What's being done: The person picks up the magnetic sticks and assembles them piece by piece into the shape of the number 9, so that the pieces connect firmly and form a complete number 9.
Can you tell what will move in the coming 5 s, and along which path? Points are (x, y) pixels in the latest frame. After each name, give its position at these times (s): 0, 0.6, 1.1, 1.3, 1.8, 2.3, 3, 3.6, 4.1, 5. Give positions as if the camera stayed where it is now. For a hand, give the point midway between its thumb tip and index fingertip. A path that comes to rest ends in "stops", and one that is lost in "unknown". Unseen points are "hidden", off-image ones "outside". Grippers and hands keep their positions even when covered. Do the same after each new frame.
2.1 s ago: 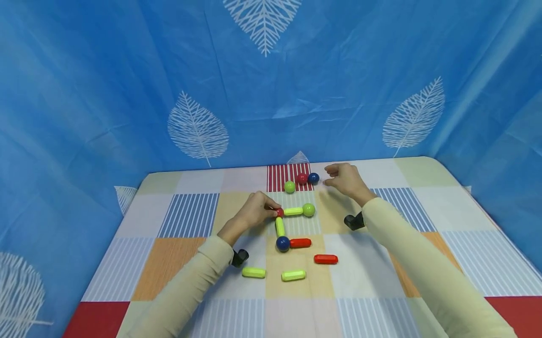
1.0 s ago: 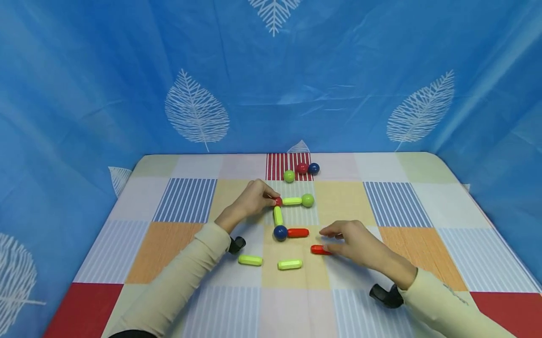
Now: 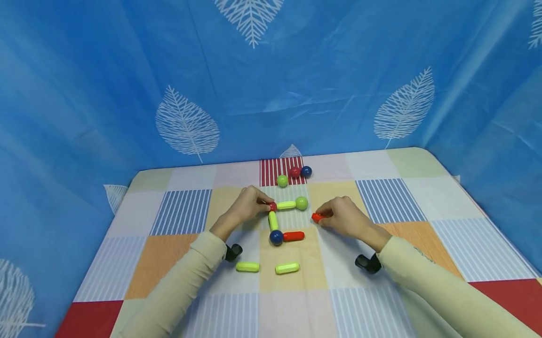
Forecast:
red magnetic stick: (318, 218) (310, 204) (310, 207) (308, 211) (305, 217) stops
right hand: (320, 220) (313, 206) (311, 209) (309, 212) (306, 214) (305, 216) (305, 216) (305, 216) (313, 189) (306, 170)

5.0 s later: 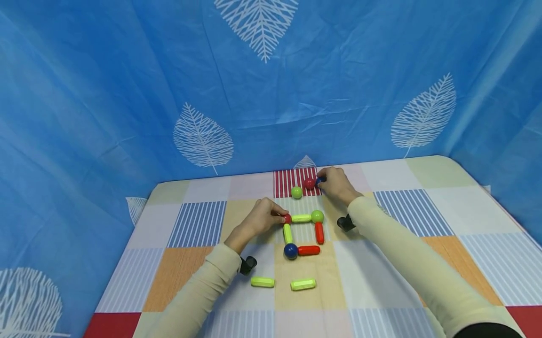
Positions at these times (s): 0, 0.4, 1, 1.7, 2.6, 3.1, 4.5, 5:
blue magnetic ball: (321, 181) (342, 185) (370, 219) (340, 244) (328, 249) stops
left hand: (289, 217) (288, 217) (288, 217) (288, 216) (290, 213) (298, 252) stops
right hand: (320, 180) (343, 182) (370, 217) (339, 244) (326, 248) (326, 248) (316, 214) (317, 213)

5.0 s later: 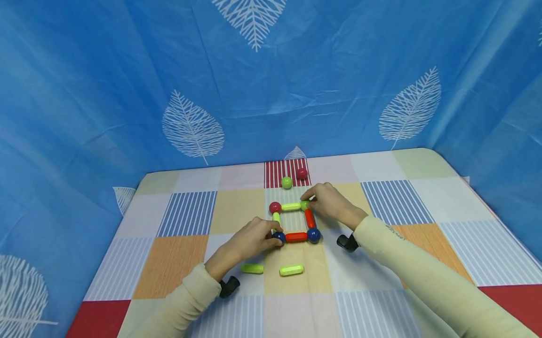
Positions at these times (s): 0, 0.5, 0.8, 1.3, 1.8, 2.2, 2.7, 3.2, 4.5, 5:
yellow-green magnetic stick: (291, 270) (291, 270) (291, 270) (291, 270) (291, 270) (291, 270) (291, 270) (294, 273) (325, 249) (320, 253)
left hand: (284, 241) (283, 226) (281, 205) stops
right hand: (306, 203) (307, 204) (303, 200) (303, 203) (303, 203) (302, 200) (284, 260) (293, 276) (327, 250) (322, 254)

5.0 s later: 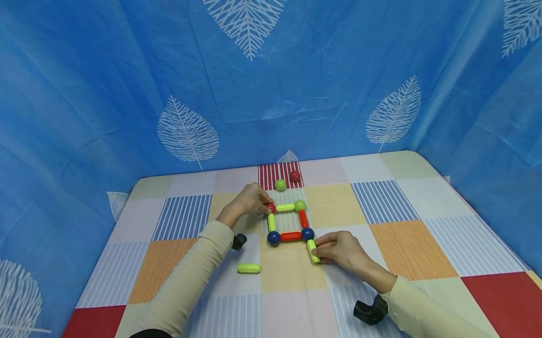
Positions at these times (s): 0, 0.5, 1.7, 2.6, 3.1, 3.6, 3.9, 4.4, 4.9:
red magnetic ball: (295, 177) (295, 177) (295, 177) (295, 177) (294, 176) (340, 203) (351, 238) (330, 272) (323, 269)
right hand: (316, 251) (316, 251) (300, 203) (300, 175) (295, 176) (340, 203) (352, 239) (330, 275) (322, 273)

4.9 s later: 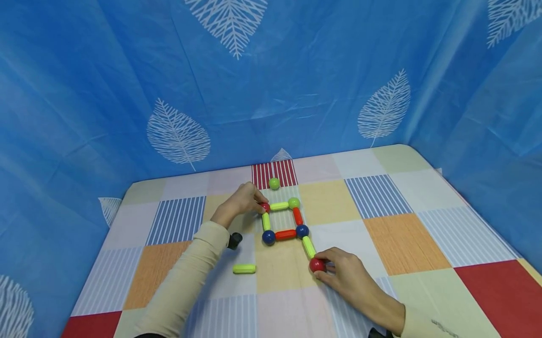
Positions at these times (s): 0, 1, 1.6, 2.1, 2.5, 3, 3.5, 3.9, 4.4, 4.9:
yellow-green magnetic stick: (245, 269) (245, 269) (245, 269) (245, 269) (245, 269) (245, 269) (245, 267) (257, 268) (289, 271) (293, 269)
left hand: (268, 208) (269, 208) (270, 209) (271, 209) (271, 207) (257, 213) (249, 267) (263, 271) (294, 273) (298, 272)
right hand: (316, 270) (311, 271) (311, 213) (294, 202) stops

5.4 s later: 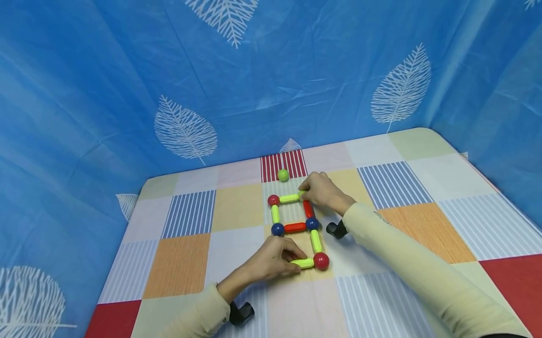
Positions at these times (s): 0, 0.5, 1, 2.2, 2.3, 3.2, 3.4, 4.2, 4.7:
green magnetic ball: (283, 176) (283, 176) (283, 176) (285, 178) (285, 178) (241, 225) (246, 243) (281, 268) (282, 267)
left hand: (306, 267) (305, 266) (303, 256) (289, 177) (288, 177) (243, 223) (249, 241) (286, 268) (287, 269)

